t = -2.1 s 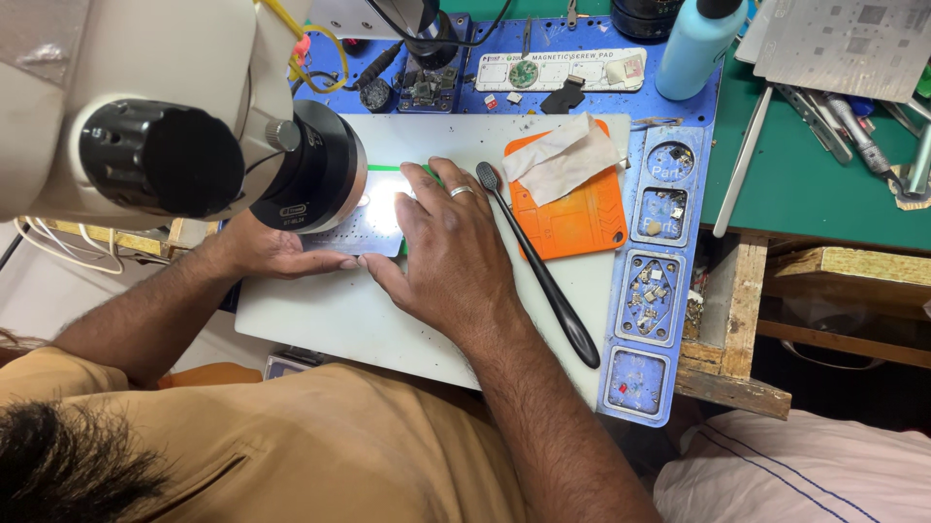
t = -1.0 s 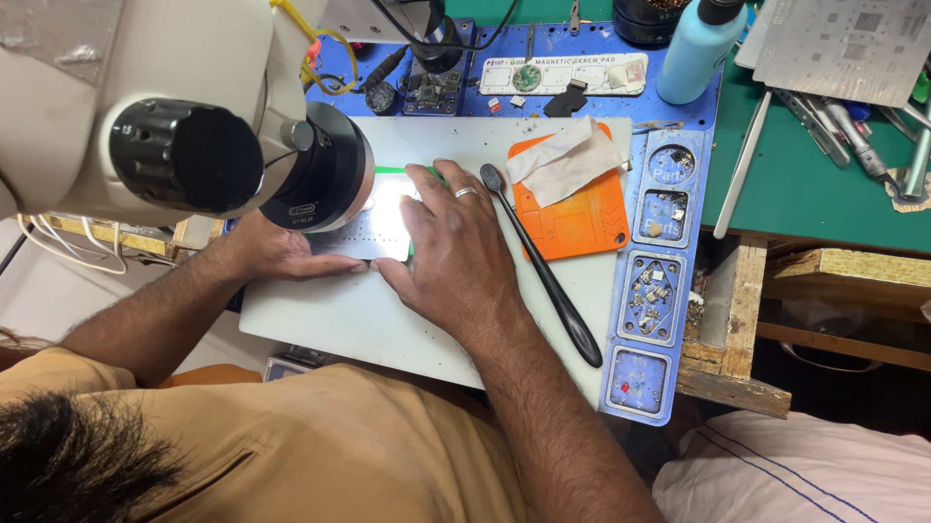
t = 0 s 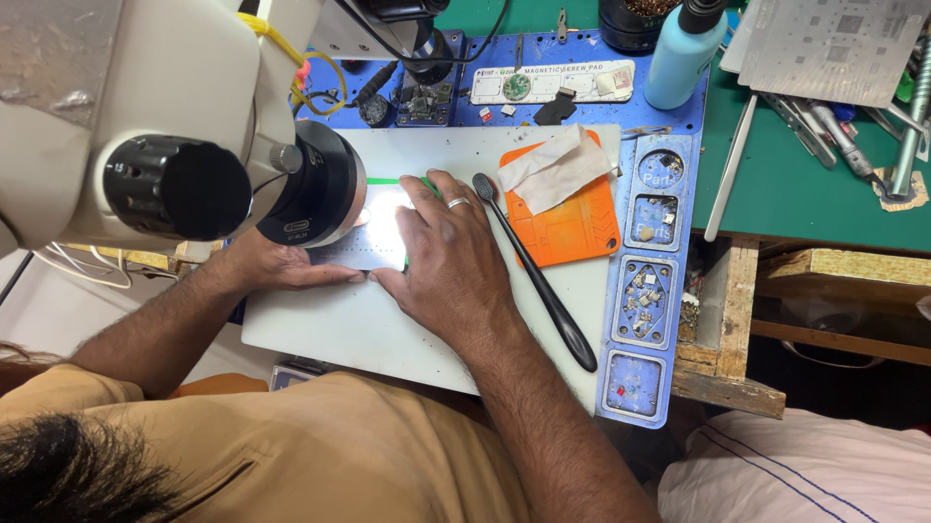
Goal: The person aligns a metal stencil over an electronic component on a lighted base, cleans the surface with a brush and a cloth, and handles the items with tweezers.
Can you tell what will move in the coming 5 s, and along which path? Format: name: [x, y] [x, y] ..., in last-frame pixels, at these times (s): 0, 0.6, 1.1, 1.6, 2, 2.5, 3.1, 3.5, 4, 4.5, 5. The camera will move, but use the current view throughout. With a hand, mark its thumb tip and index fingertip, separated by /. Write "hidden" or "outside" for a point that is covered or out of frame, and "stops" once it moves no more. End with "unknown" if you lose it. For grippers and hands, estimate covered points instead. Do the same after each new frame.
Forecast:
left hand: [350, 281]/[358, 222] [351, 280]/[355, 213] [320, 285]/[333, 222] [285, 262]/[297, 235] [285, 256]/[295, 227] [334, 281]/[347, 225] [354, 277]/[366, 224] [347, 271]/[364, 200] [351, 268]/[364, 230] [354, 262]/[364, 229] [360, 265]/[365, 229]

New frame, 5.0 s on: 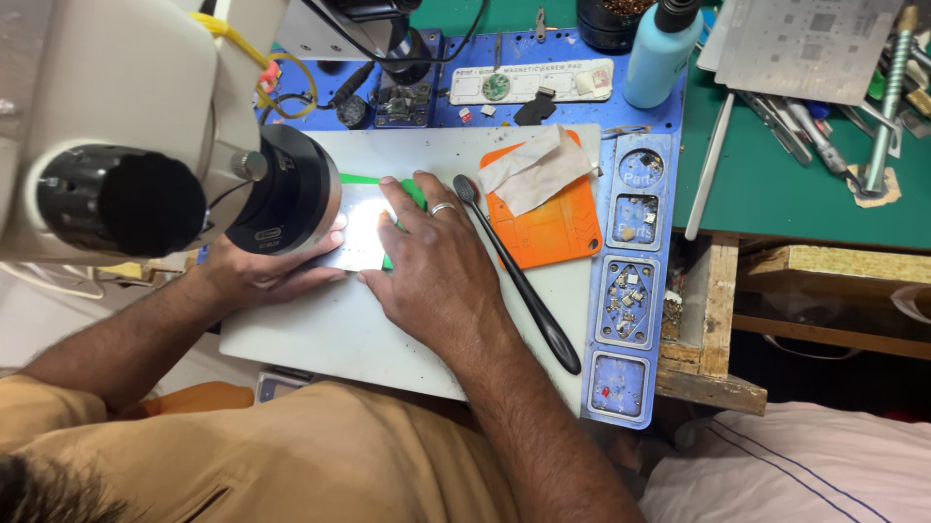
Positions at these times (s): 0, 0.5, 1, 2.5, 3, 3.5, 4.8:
long steel tweezers: [780, 128] [780, 128] [780, 128] [780, 128] [780, 128] [731, 171] [720, 178]
left hand: [338, 274]/[341, 238] [338, 274]/[349, 230] [340, 273]/[350, 235] [335, 305]/[346, 244] [331, 262]/[334, 236] [305, 287]/[304, 264] [308, 298]/[308, 287]
right hand: [362, 278]/[386, 221] [362, 277]/[384, 213] [359, 279]/[383, 224] [351, 285]/[357, 236] [781, 195]/[790, 175] [744, 235]/[765, 247] [924, 147]/outside

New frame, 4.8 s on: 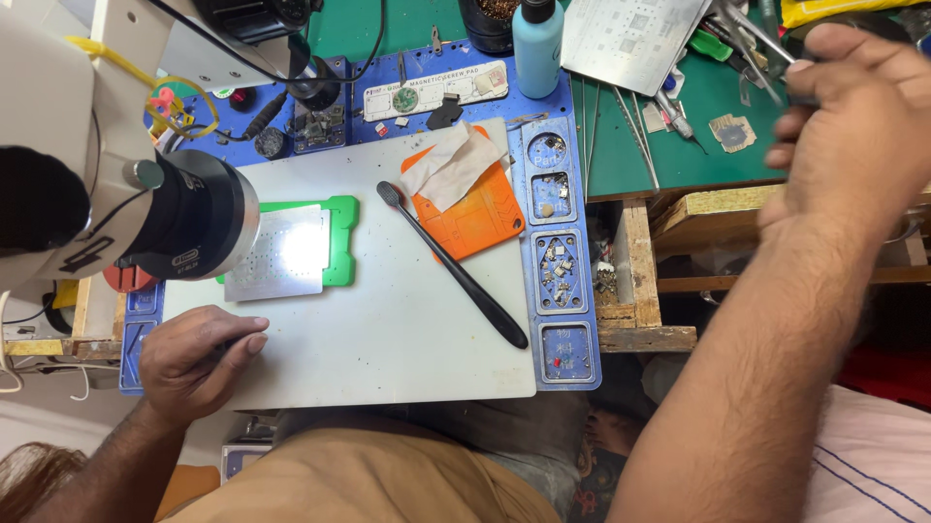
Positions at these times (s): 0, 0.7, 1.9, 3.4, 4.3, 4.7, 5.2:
silver pointed tweezers: [759, 35] [406, 198] [357, 270] [347, 274] [351, 257] [335, 245] [344, 231]
left hand: [260, 335]/[259, 323] [290, 369]/[298, 313] [186, 225]/[186, 225] [186, 223]/[183, 206] [47, 205]/[79, 177] [95, 238]/[75, 181] [285, 278]/[270, 236]
right hand: [805, 83]/[825, 42] [349, 280]/[369, 197] [317, 280]/[342, 265] [306, 290]/[330, 276] [308, 282]/[335, 259] [310, 248]/[326, 239] [316, 231]/[336, 228]

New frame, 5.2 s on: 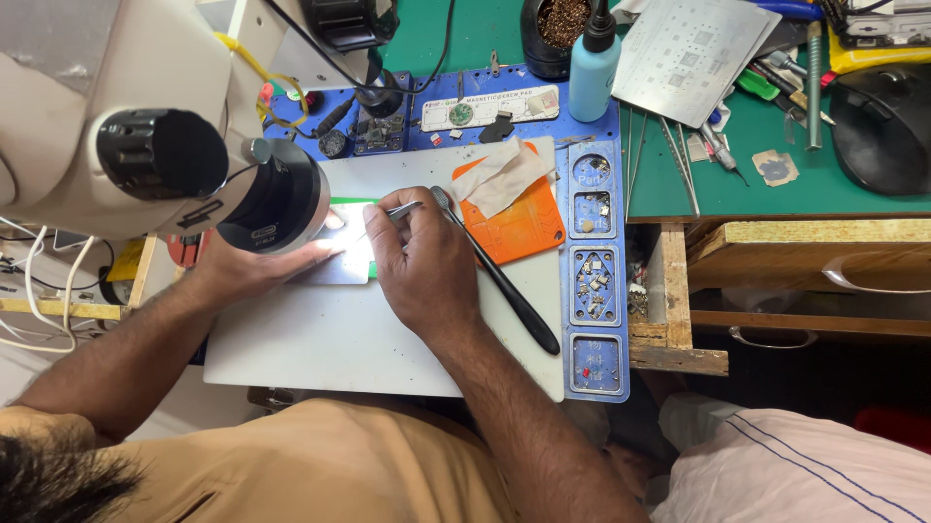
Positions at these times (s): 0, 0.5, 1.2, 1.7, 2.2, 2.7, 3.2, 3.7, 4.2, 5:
left hand: [329, 255]/[321, 215] [329, 254]/[324, 214] [327, 250]/[326, 213] [339, 275]/[337, 203] [336, 267]/[331, 218] [337, 260]/[335, 212] [336, 263]/[342, 196] [334, 269]/[329, 213] [329, 271]/[330, 217] [331, 271]/[336, 220]

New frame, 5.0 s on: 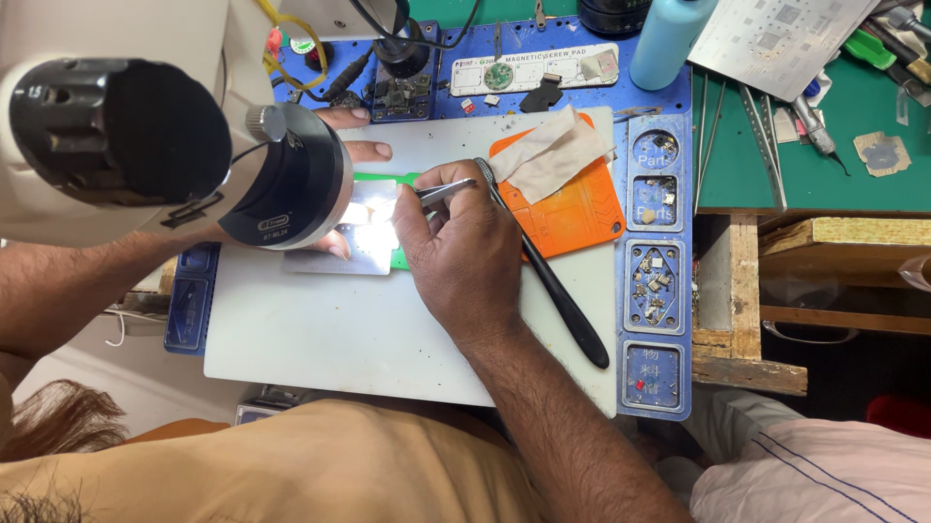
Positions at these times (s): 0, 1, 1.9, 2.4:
left hand: [347, 261]/[353, 202] [342, 263]/[348, 200] [342, 268]/[341, 205] [339, 270]/[334, 204]

